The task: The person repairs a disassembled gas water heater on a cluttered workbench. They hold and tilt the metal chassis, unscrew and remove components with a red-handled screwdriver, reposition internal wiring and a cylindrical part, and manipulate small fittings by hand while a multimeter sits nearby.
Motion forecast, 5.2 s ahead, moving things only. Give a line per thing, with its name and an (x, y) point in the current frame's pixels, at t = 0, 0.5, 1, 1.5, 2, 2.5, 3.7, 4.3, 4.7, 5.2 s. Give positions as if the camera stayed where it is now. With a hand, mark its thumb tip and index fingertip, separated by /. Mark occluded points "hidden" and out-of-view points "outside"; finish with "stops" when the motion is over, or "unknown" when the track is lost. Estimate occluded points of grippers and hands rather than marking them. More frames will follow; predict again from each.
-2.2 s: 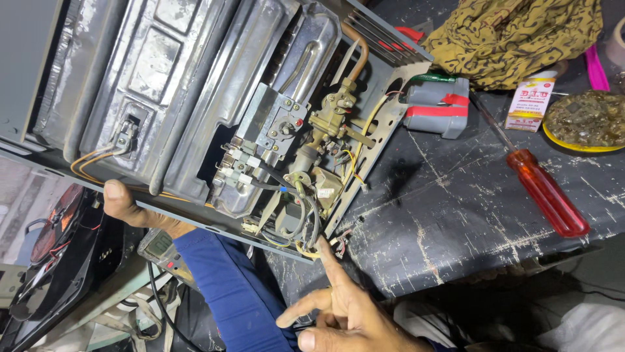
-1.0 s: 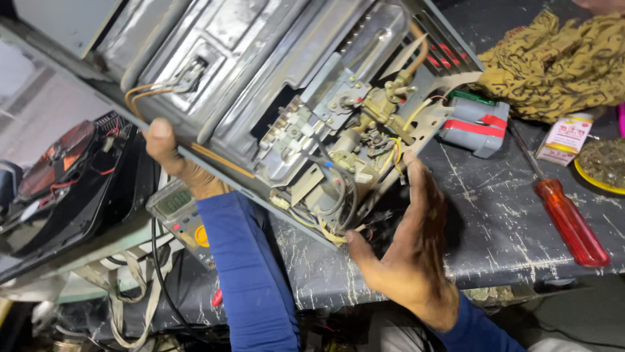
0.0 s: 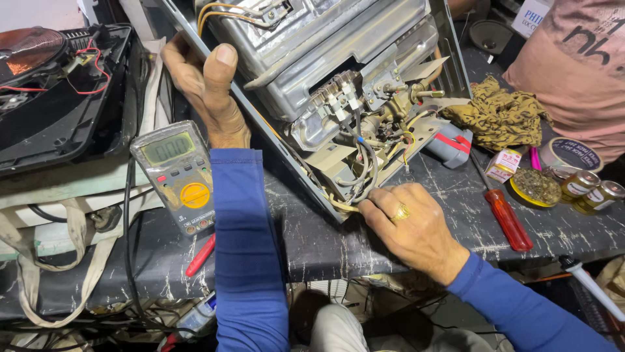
gas water heater chassis: (327, 68) (351, 71) (366, 70) (361, 71) (365, 72) (360, 80) (361, 60) (378, 100) (365, 106) (330, 105)
gray battery box with red tape: (450, 144) (450, 144) (450, 144) (450, 144) (450, 144) (450, 144) (450, 144) (450, 144) (450, 144) (461, 156)
left hand: (223, 58)/(189, 20) (210, 58)/(190, 21) (208, 57)/(199, 25) (207, 57)/(199, 31) (207, 58)/(196, 33) (197, 56)/(196, 45) (170, 53)/(174, 29) (264, 49)/(272, 48) (256, 64)/(260, 67) (234, 70)/(242, 76)
right hand: (371, 221)/(361, 204) (321, 194)/(327, 183) (343, 175)/(362, 148) (340, 212)/(353, 166) (360, 207)/(355, 175) (347, 205)/(368, 183) (404, 163)/(400, 156) (418, 175)/(433, 175) (399, 149)/(424, 158) (445, 137)/(456, 112)

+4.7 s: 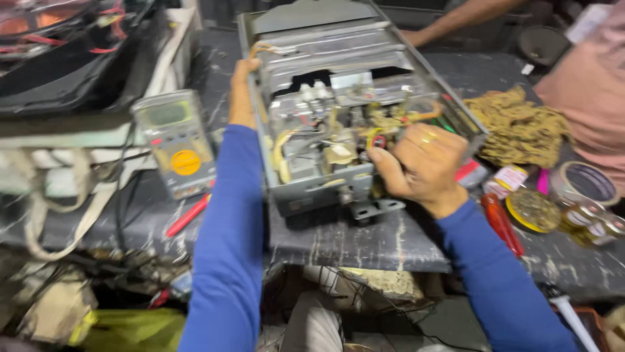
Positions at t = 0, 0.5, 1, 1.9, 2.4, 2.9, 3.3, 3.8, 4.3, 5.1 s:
gas water heater chassis: (344, 98) (320, 95) (324, 100) (321, 96) (330, 103) stops
red-handled screwdriver: (493, 210) (493, 210) (493, 210) (493, 210) (493, 210) (497, 207) (517, 267) outside (388, 342) outside
gray battery box with red tape: (471, 174) (464, 177) (460, 179) (446, 111) (436, 120) (441, 115) stops
left hand: (254, 44)/(261, 48) (239, 48)/(248, 54) (237, 52)/(245, 59) (239, 55)/(247, 61) (239, 44)/(222, 49) (267, 106)/(266, 108) (310, 276)/(311, 275) (395, 296)/(417, 316) outside/(335, 351) outside
right hand: (373, 146)/(398, 159) (423, 141)/(435, 117) (470, 197)/(484, 169) (425, 104)/(465, 77) (437, 110)/(464, 84) (492, 219)/(527, 221) (506, 289)/(545, 272) outside outside/(405, 331) outside

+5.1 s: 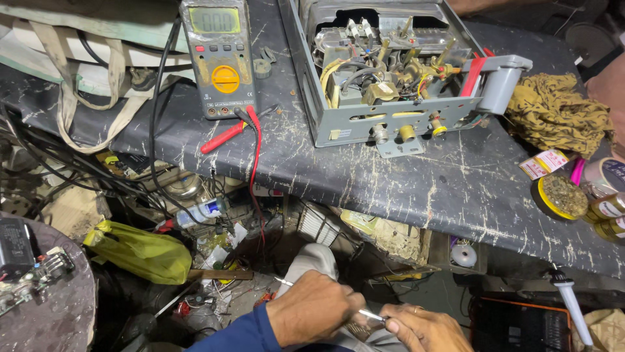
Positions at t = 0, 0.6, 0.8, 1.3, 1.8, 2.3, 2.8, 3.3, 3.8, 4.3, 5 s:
gas water heater chassis: (383, 47) (383, 47) (383, 47) (383, 47) (384, 38) (379, 40) (378, 38) (381, 36) (379, 33) (378, 34) (378, 39)
red-handled screwdriver: (379, 318) (409, 330) (387, 342) (413, 212) (405, 106) (412, 120) (421, 146) (414, 97) (384, 73) (402, 61) (416, 63)
left hand: (347, 315)/(344, 308) (333, 319)/(333, 308) (343, 329)/(342, 318) (358, 216)/(375, 202) (361, 130)/(363, 118) (362, 134)/(364, 119) (349, 147)/(333, 103) (340, 133)/(333, 107) stops
right hand: (392, 321)/(385, 309) (436, 341)/(425, 325) (428, 327)/(412, 332) (501, 240)/(523, 199) (469, 95)/(500, 35) (453, 148)/(437, 112) (487, 181)/(424, 142) (451, 139)/(432, 105) (394, 101)/(414, 91) (403, 95)/(432, 89) (393, 98)/(428, 79)

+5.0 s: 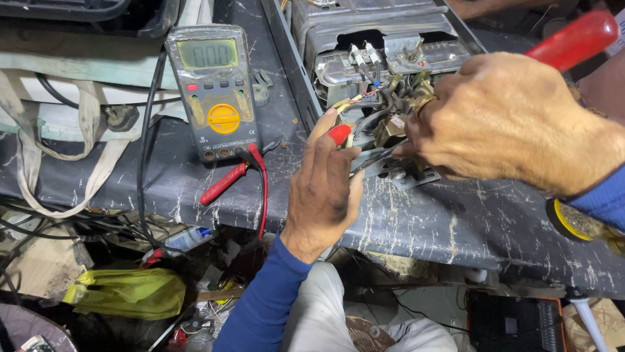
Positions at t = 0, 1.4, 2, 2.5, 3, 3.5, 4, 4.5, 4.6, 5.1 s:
gas water heater chassis: (386, 64) (391, 69) (450, 97) (449, 91) (455, 93) (458, 96) (402, 81) (436, 82) (433, 80) (431, 83)
red-handled screwdriver: (454, 112) (435, 112) (460, 206) (459, 203) (447, 200) (452, 228) (525, 217) stops
left hand: (356, 176)/(353, 148) (363, 179)/(357, 149) (348, 173)/(351, 146) (346, 168)/(343, 139) (339, 175)/(338, 144) (354, 190)/(364, 179) (367, 164)/(346, 170) (366, 168)/(346, 169) (364, 166)/(345, 168) (341, 180)/(340, 179)
right hand: (419, 139)/(458, 120) (418, 141)/(465, 127) (418, 200)/(437, 207) (408, 200)/(428, 204) (404, 194)/(415, 203) (425, 224)/(433, 218) (436, 197)/(443, 194) (379, 180)/(376, 179) (374, 172)/(372, 176) (359, 164)/(353, 183)

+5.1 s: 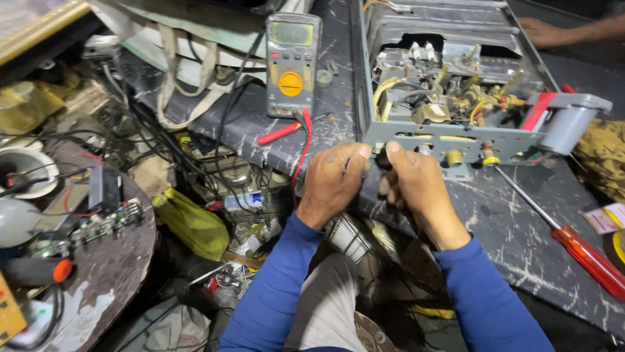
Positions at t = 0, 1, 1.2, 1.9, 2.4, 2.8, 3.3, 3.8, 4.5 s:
gas water heater chassis: (449, 66) (406, 129) (406, 129) (378, 122) (395, 120) (422, 82) (450, 123) (437, 141) (422, 133)
red-handled screwdriver: (566, 237) (566, 237) (566, 237) (566, 237) (566, 237) (552, 238) (521, 335) (369, 263) (353, 265)
small white connector with yellow wires: (379, 149) (379, 149) (379, 149) (367, 157) (373, 174) stops
left hand: (364, 150)/(366, 154) (338, 165)/(352, 155) (323, 157)/(326, 137) (343, 149)/(359, 118) (343, 154)/(360, 119) (381, 143)/(364, 127) (398, 169)/(373, 159) (381, 203)/(379, 183) (382, 197)/(379, 185)
right hand: (388, 147)/(381, 167) (358, 155)/(375, 154) (351, 159)/(375, 154) (356, 158)/(369, 158) (369, 169)/(385, 167) (539, 236)/(567, 251) (502, 345)/(507, 339) (359, 264)/(373, 251) (358, 267)/(344, 256)

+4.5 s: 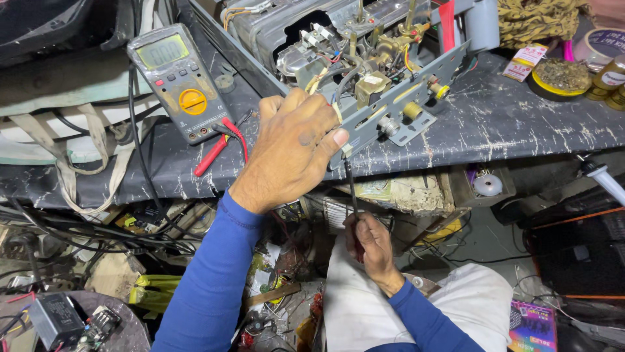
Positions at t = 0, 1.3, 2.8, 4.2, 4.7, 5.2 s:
gas water heater chassis: (342, 49) (344, 36) (333, 48) (352, 26) stops
red-handled screwdriver: (356, 223) (357, 208) (542, 91) stops
small white connector with yellow wires: (347, 150) (347, 150) (374, 175) (352, 183) (354, 179) (366, 190)
left hand: (343, 136)/(334, 130) (346, 130)/(332, 137) (336, 137)/(333, 133) (312, 114)/(310, 115) (325, 91)/(303, 79) (338, 98)/(315, 63)
right hand: (362, 223)/(344, 225) (367, 202)/(357, 213) (368, 178)/(380, 180) (388, 183)/(389, 168) (353, 184)/(353, 163) (356, 199)/(349, 177)

